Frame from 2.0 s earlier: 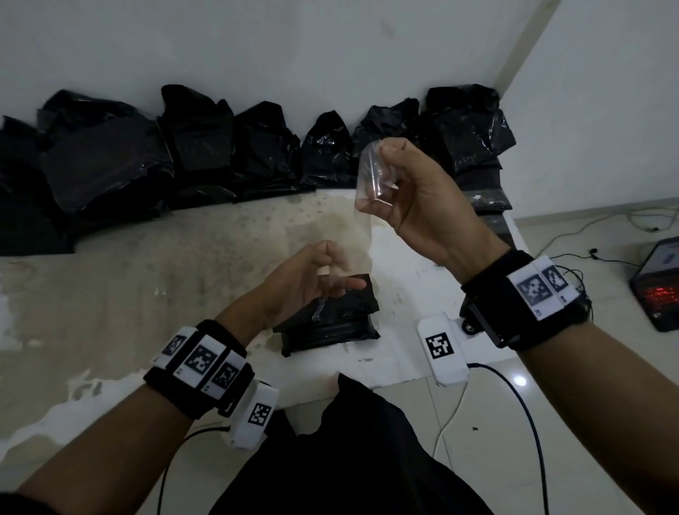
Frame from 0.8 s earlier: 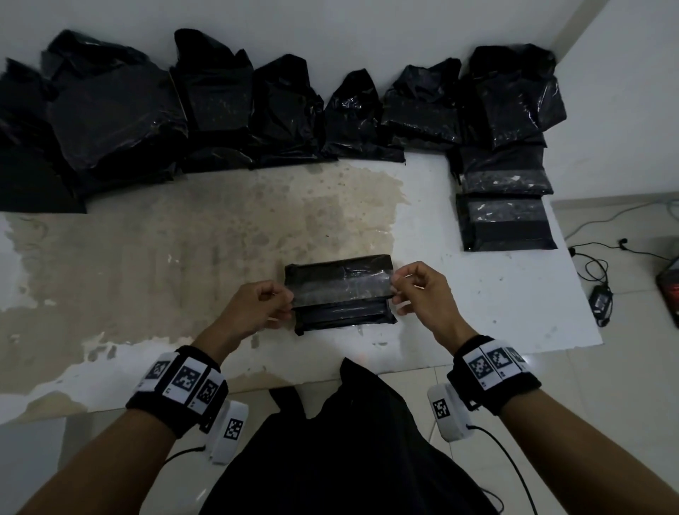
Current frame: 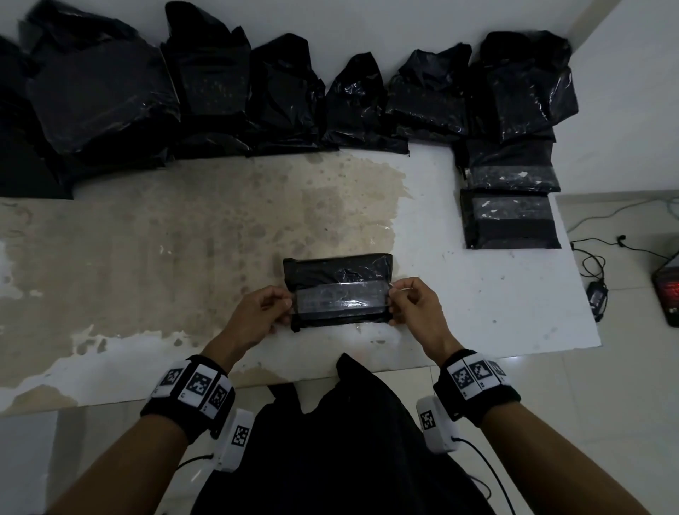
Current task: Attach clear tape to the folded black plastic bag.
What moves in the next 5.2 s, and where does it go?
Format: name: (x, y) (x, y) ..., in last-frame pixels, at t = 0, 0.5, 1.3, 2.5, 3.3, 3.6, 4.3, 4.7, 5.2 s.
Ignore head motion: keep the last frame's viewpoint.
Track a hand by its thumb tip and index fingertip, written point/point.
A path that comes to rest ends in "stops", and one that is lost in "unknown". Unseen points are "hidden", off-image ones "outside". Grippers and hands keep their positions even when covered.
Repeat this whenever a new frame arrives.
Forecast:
black plastic bag: (339, 291) (339, 291) (338, 288) (338, 284) (338, 288) (337, 288) (380, 261) (400, 248) (442, 258)
clear tape strip: (341, 296) (340, 296) (343, 297) (342, 291) (340, 294) (338, 294) (389, 272) (402, 253) (441, 261)
left hand: (286, 300)/(292, 301) (282, 302)/(281, 299) (328, 330)/(323, 294) (327, 294)/(287, 272) (288, 289)/(288, 291) (300, 282)/(292, 290) (340, 233)/(344, 241) (343, 234)/(363, 252) (332, 281)/(339, 287)
right hand: (394, 292)/(392, 294) (406, 293)/(404, 289) (355, 321)/(374, 284) (355, 295)/(392, 278) (389, 289)/(382, 285) (364, 279)/(387, 287) (446, 256)/(436, 268) (447, 243)/(442, 250) (486, 259)/(476, 266)

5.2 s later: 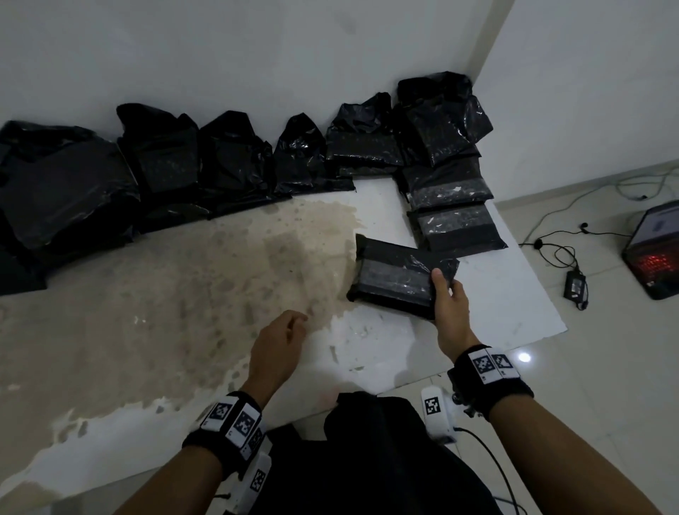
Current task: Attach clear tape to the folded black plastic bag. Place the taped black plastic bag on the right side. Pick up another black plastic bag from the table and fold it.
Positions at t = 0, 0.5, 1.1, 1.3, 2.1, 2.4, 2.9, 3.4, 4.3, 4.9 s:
black plastic bag: (399, 277) (484, 286) (474, 277) (474, 275) (480, 275) (478, 275) (486, 278) stops
clear tape strip: (395, 279) (485, 291) (467, 281) (463, 280) (468, 278) (466, 278) (476, 279) (485, 281) stops
black plastic bag: (363, 137) (363, 137) (363, 137) (363, 137) (362, 136) (344, 174) (320, 316) (319, 314) (317, 307) (310, 305)
left hand: (299, 318)/(308, 323) (351, 337)/(350, 308) (351, 323)/(348, 299) (344, 252)/(337, 234) (344, 134)/(337, 144) (320, 177)/(314, 184) (291, 326)/(288, 320) (290, 325)/(287, 320) (281, 293)/(271, 272) (268, 285)/(248, 284)
right hand: (435, 270)/(431, 278) (522, 267)/(520, 272) (468, 272)/(497, 249) (458, 272)/(486, 251) (459, 269)/(484, 257) (460, 270)/(486, 255) (447, 264)/(464, 243) (344, 290)/(344, 288) (344, 260)/(343, 251) (332, 317)/(352, 265)

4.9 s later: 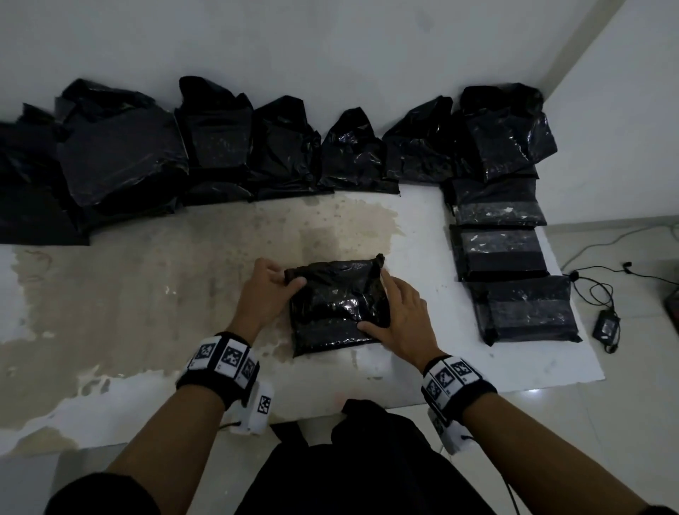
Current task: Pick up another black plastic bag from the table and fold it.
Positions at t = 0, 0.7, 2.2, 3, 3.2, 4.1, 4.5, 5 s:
left hand: (300, 278)/(279, 274) (301, 306)/(303, 291) (286, 279)/(286, 297) (284, 281)/(283, 298) (289, 280)/(291, 284) (279, 279)/(293, 292) (290, 302)/(281, 293) (284, 314)/(294, 297)
right hand: (359, 322)/(386, 272) (377, 292)/(379, 284) (374, 265)/(383, 287) (381, 269)/(384, 276) (369, 275)/(375, 269) (392, 271)/(381, 287) (385, 297)/(376, 289) (392, 299)/(375, 294)

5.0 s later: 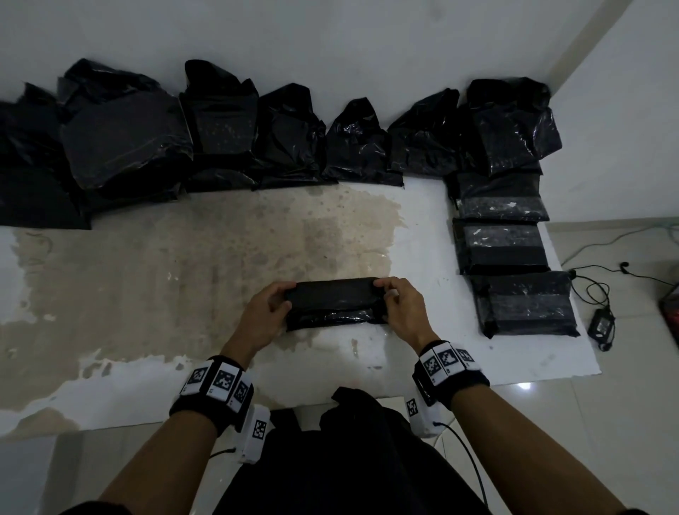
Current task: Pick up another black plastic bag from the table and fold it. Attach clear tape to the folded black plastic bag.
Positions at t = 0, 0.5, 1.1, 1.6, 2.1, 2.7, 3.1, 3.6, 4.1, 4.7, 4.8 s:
clear tape strip: hidden hidden hidden hidden (412, 256) (431, 273) (428, 269) (394, 238) (354, 214) (334, 199) (334, 197)
left hand: (286, 303)/(296, 286) (349, 328)/(349, 293) (325, 329)/(344, 296) (342, 330)/(344, 298) (354, 341)/(357, 307) (366, 329)/(364, 308) (369, 298)/(366, 289) (349, 252)/(352, 264) (333, 244)/(345, 250) (287, 212)/(289, 215) (286, 208)/(287, 212)
right hand: (394, 290)/(377, 285) (393, 296)/(377, 285) (410, 252)/(404, 235) (406, 238)/(409, 238) (413, 256)/(416, 255) (433, 268)/(437, 267) (428, 272)/(434, 271) (399, 216)/(407, 216) (380, 184)/(385, 188) (388, 184)/(391, 181) (390, 183)/(391, 183)

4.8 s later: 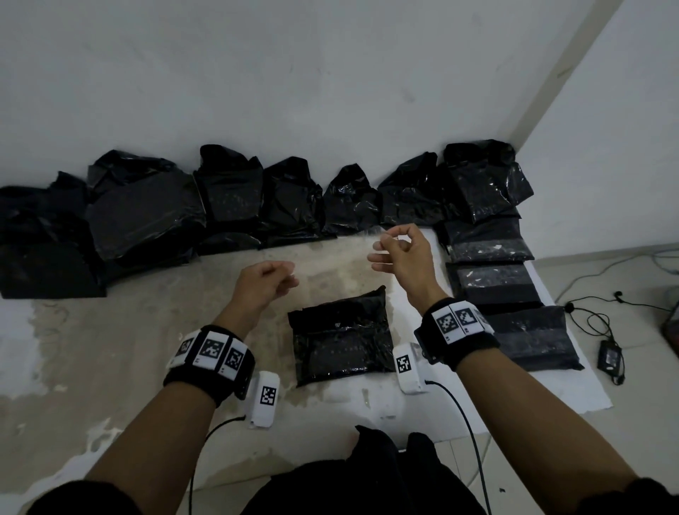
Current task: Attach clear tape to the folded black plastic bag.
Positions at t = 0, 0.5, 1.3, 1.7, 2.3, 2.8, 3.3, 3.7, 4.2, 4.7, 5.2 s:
black plastic bag: (342, 338) (342, 338) (346, 348) (343, 349) (345, 346) (347, 351) (341, 355) stops
clear tape strip: (335, 253) (322, 262) (337, 290) (356, 307) (363, 306) (376, 314) (349, 316) (369, 302) (421, 258) (428, 305) (417, 302)
left hand: (292, 265)/(293, 269) (283, 274)/(281, 278) (312, 269)/(314, 275) (330, 282)/(337, 284) (334, 275)/(334, 281) (357, 283)/(356, 288) (316, 321)/(315, 313) (327, 313)/(327, 295) (347, 361)/(335, 334) (330, 352)/(334, 344) (332, 340)/(332, 339)
right hand: (385, 237)/(386, 237) (369, 247)/(371, 252) (361, 301)/(365, 307) (378, 328)/(378, 333) (400, 326)/(405, 333) (401, 330)/(406, 334) (388, 325)/(394, 321) (417, 296)/(418, 297) (425, 242)/(431, 242) (426, 307)/(425, 297) (407, 304)/(413, 284)

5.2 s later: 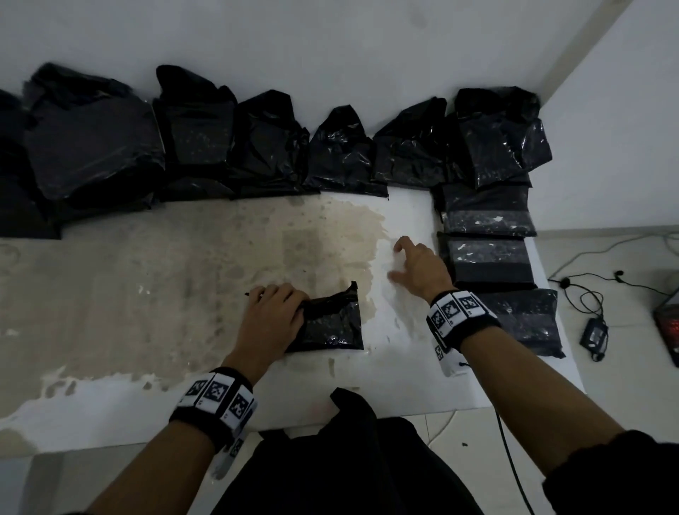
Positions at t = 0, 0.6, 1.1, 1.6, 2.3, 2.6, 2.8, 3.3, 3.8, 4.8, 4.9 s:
black plastic bag: (318, 321) (311, 315) (313, 309) (309, 314) (312, 337) (307, 326) (304, 310) (308, 289) (301, 276) (300, 308) (299, 308)
left hand: (300, 308)/(302, 305) (274, 297)/(272, 289) (259, 299)/(254, 287) (258, 290)/(262, 298) (262, 329)/(260, 328) (245, 313)/(263, 296) (254, 282)/(260, 289) (255, 254)/(261, 255) (249, 240)/(255, 243) (251, 318)/(253, 312) (254, 319)/(256, 310)
right hand: (390, 274)/(399, 252) (348, 290)/(344, 280) (355, 283)/(358, 275) (359, 285)/(354, 284) (358, 323)/(350, 316) (371, 305)/(351, 290) (353, 281)/(352, 290) (353, 248)/(353, 257) (349, 235)/(347, 247) (350, 303)/(345, 302) (353, 305)/(345, 300)

